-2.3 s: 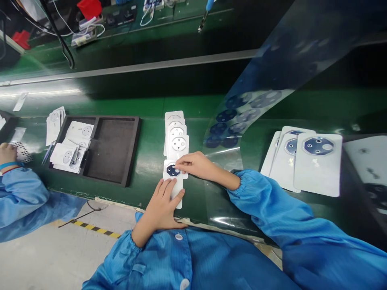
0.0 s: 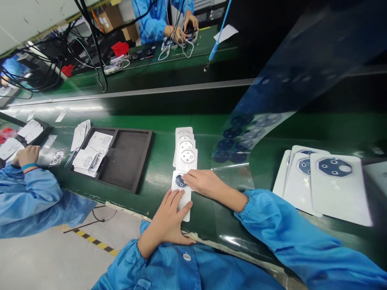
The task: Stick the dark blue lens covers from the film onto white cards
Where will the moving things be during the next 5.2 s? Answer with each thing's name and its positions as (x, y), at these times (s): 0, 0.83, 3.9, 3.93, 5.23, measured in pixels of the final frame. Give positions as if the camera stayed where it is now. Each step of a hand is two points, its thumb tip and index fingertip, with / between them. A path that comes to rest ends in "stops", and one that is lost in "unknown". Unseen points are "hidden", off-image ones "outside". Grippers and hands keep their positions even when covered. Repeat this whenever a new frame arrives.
clear film strip of lens covers: (247, 125) (247, 125) (210, 140) (208, 144) (265, 127)
dark blue lens cover: (181, 180) (183, 181) hidden hidden (322, 160)
white card: (181, 193) (185, 193) (322, 179) stops
left hand: (195, 243)/(192, 203) (196, 248)/(192, 208) (215, 233)/(212, 205) (217, 234)/(212, 204) (262, 245)/(247, 206)
right hand: (185, 177)/(186, 179) (177, 179)/(184, 176) (214, 172)/(208, 161) (214, 172)/(208, 161) (231, 183)/(223, 163)

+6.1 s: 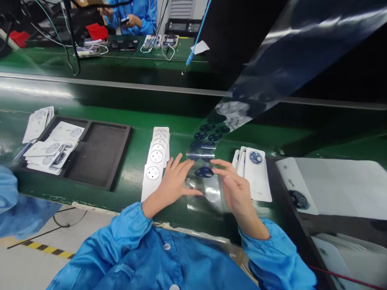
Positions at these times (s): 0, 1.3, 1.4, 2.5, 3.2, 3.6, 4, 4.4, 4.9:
dark blue lens cover: (204, 172) (152, 170) stops
left hand: (200, 192)/(194, 165) (158, 203)/(158, 190) stops
right hand: (219, 175)/(207, 174) (156, 170)/(158, 171) (156, 170)/(158, 171) (156, 171)/(158, 171) (156, 171)/(158, 171) (157, 171)/(157, 171) (156, 170)/(158, 169) (155, 164)/(158, 164) (148, 175)/(156, 166)

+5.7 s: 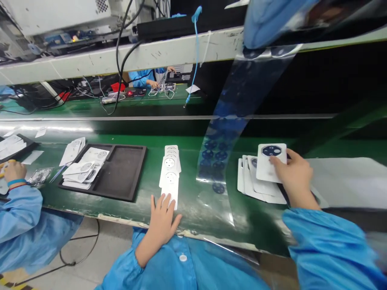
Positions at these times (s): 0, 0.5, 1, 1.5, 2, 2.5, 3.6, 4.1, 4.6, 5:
clear film strip of lens covers: (219, 137) (221, 135) (219, 133) (219, 129) (219, 129) (217, 132) hidden hidden hidden (210, 137)
dark blue lens cover: hidden hidden hidden hidden (261, 157) (257, 164) stops
white card: (218, 178) (254, 168) (254, 168) (259, 163) (269, 169) (263, 177) stops
dark blue lens cover: (218, 188) (218, 188) (218, 188) (218, 188) (218, 188) hidden hidden hidden (176, 188) (171, 191)
left hand: (179, 212)/(176, 200) (206, 217)/(203, 199) (211, 218)/(206, 199) (210, 218)/(206, 199) (209, 216)/(207, 199) (207, 220)/(203, 200) unknown

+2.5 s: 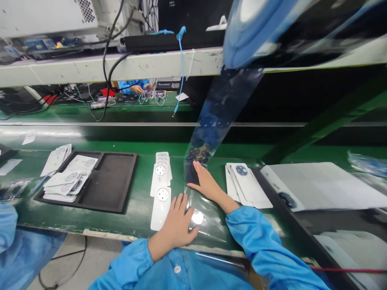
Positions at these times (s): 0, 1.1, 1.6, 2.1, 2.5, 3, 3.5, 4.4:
clear film strip of lens covers: (204, 141) hidden hidden hidden (198, 146) stops

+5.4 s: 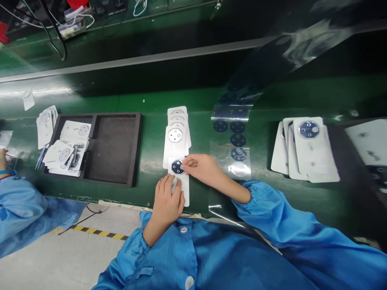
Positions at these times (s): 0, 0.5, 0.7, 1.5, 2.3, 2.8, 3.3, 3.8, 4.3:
clear film strip of lens covers: (237, 93) (237, 93) (237, 93) (256, 63) (241, 92) stops
dark blue lens cover: (178, 167) (177, 167) (188, 163) (318, 131) stops
white card: (178, 181) (178, 182) (185, 178) (313, 149) stops
dark blue lens cover: (238, 154) (238, 154) (238, 154) (239, 149) (248, 163) (190, 170) stops
white card: (175, 145) (175, 145) (175, 145) (183, 174) (193, 180) stops
left hand: (180, 193)/(181, 181) (179, 192)/(181, 181) (181, 192)/(182, 178) (190, 196)/(191, 181) (197, 205)/(197, 189) (189, 192)/(189, 181) stops
right hand: (183, 167)/(183, 168) (172, 163)/(184, 159) (192, 152)/(195, 154) (242, 153)/(235, 140) (252, 162)/(252, 165) (192, 170)/(194, 160) (192, 168)/(196, 167) stops

